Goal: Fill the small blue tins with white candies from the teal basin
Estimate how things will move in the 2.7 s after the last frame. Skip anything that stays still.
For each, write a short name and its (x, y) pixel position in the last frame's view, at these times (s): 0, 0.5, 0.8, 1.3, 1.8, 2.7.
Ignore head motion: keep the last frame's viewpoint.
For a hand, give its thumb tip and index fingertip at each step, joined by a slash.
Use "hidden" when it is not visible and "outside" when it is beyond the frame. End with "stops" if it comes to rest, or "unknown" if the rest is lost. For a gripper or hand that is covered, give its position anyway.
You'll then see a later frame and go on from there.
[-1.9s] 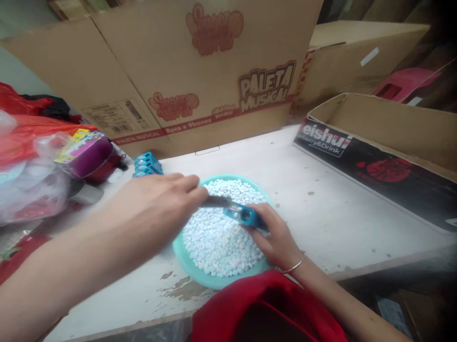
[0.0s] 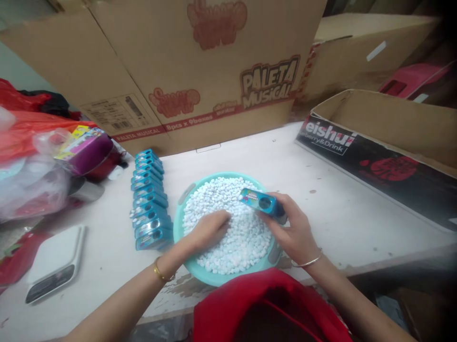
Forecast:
metal scoop: (210, 203) (212, 209) (224, 208) (208, 210) (219, 221) (207, 202)
small blue tin: (260, 202) (249, 205) (243, 212) (257, 203) (261, 198) (243, 213)
left hand: (225, 225)/(229, 222) (198, 215)/(201, 212) (209, 213)/(199, 216) (200, 211)/(199, 214) (210, 221)/(212, 218) (187, 207)/(191, 204)
right hand: (264, 214)/(265, 198) (255, 216)/(251, 202) (247, 220)/(241, 206) (259, 214)/(260, 199) (262, 209)/(265, 194) (239, 221)/(239, 205)

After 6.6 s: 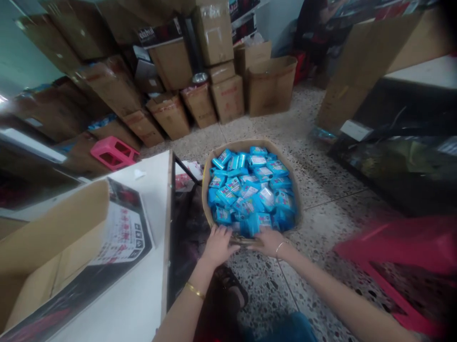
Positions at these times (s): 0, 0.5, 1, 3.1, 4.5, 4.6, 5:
bunch of blue tins: hidden (232, 187) (225, 188) (235, 206) outside outside hidden
left hand: (237, 247)/(234, 230) (227, 194)/(210, 192) (225, 194)/(212, 191) unknown
right hand: (251, 247)/(254, 238) (241, 192)/(251, 180) (232, 186)/(234, 186) (236, 202)/(242, 197) (204, 240)/(208, 225) (234, 221)/(236, 203) (273, 234)/(247, 222)

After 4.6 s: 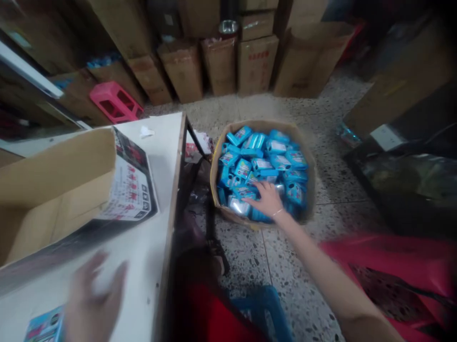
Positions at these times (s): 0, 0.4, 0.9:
left hand: (135, 261)/(118, 239) (246, 211)/(246, 185) (248, 209)/(246, 193)
right hand: (242, 203)/(247, 186) (276, 224)/(253, 206) (271, 224)/(258, 216)

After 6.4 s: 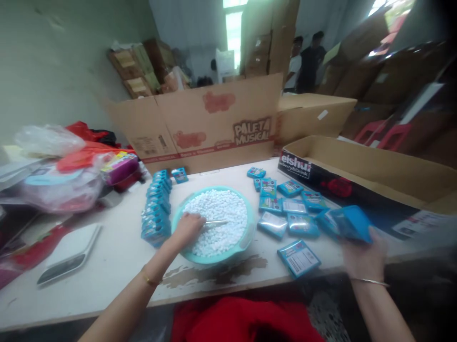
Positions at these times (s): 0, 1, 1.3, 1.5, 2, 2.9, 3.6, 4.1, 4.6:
metal scoop: (214, 223) (200, 217) (195, 215) (183, 234) (213, 224) (204, 196) (202, 198) (200, 199) hidden
small blue tin: (351, 223) (219, 228) (256, 221) (262, 212) (245, 209) (220, 204) (238, 198) (226, 201) (223, 205)
left hand: (201, 226)/(203, 228) (214, 234)/(217, 216) (183, 218)/(189, 218) (174, 233)/(173, 238) (208, 223)/(210, 224) (194, 198)/(189, 199) (214, 223)/(215, 225) (189, 201)/(190, 202) unknown
right hand: (363, 224)/(349, 211) (215, 245)/(217, 216) (255, 207)/(256, 209) (265, 204)/(267, 202) (246, 205)/(250, 200) (223, 212)/(218, 200) (239, 204)/(241, 195) (231, 208)/(226, 197) (226, 212)/(222, 200)

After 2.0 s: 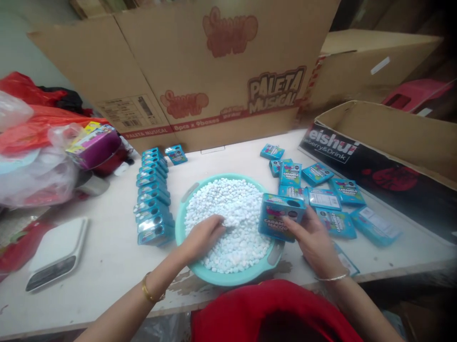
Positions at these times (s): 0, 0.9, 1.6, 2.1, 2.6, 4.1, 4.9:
metal scoop: (230, 226) (230, 211) (222, 207) (217, 205) hidden (228, 204) (222, 214)
small blue tin: (281, 218) (248, 213) (271, 201) (254, 207) (250, 212) (251, 212) (264, 201)
left hand: (224, 227)/(225, 224) (214, 216)/(204, 217) (230, 224)/(230, 225) (203, 212)/(202, 211) unknown
right hand: (286, 216)/(285, 202) (252, 224)/(245, 208) (274, 213)/(276, 199) (261, 217)/(254, 202) (254, 222)/(250, 207) (255, 223)/(250, 208) (266, 212)/(266, 198)

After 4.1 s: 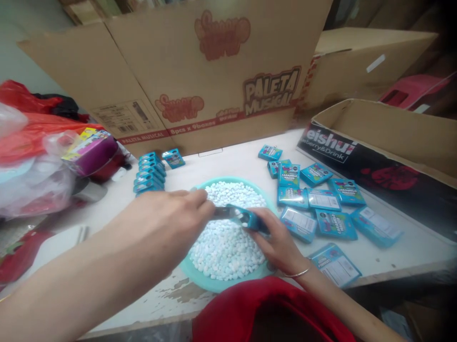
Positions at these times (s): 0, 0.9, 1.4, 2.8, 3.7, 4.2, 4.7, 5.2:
metal scoop: (223, 213) (219, 220) hidden (226, 215) (192, 152) (171, 155) (195, 183) (233, 228)
small blue tin: (248, 219) (261, 207) (244, 218) (243, 218) (181, 171) (163, 157) (170, 154) (170, 154)
small blue tin: (288, 176) (288, 176) (288, 176) (288, 176) (288, 172) (288, 172) (271, 171) (294, 191)
left hand: (193, 220)/(194, 226) (208, 225)/(211, 223) unknown
right hand: (253, 229)/(247, 214) (264, 218)/(264, 203) (247, 227)/(242, 213) (244, 227)/(240, 214) (283, 167)/(304, 158) (278, 173)/(300, 160) (269, 175)/(276, 167) (298, 196)/(300, 185)

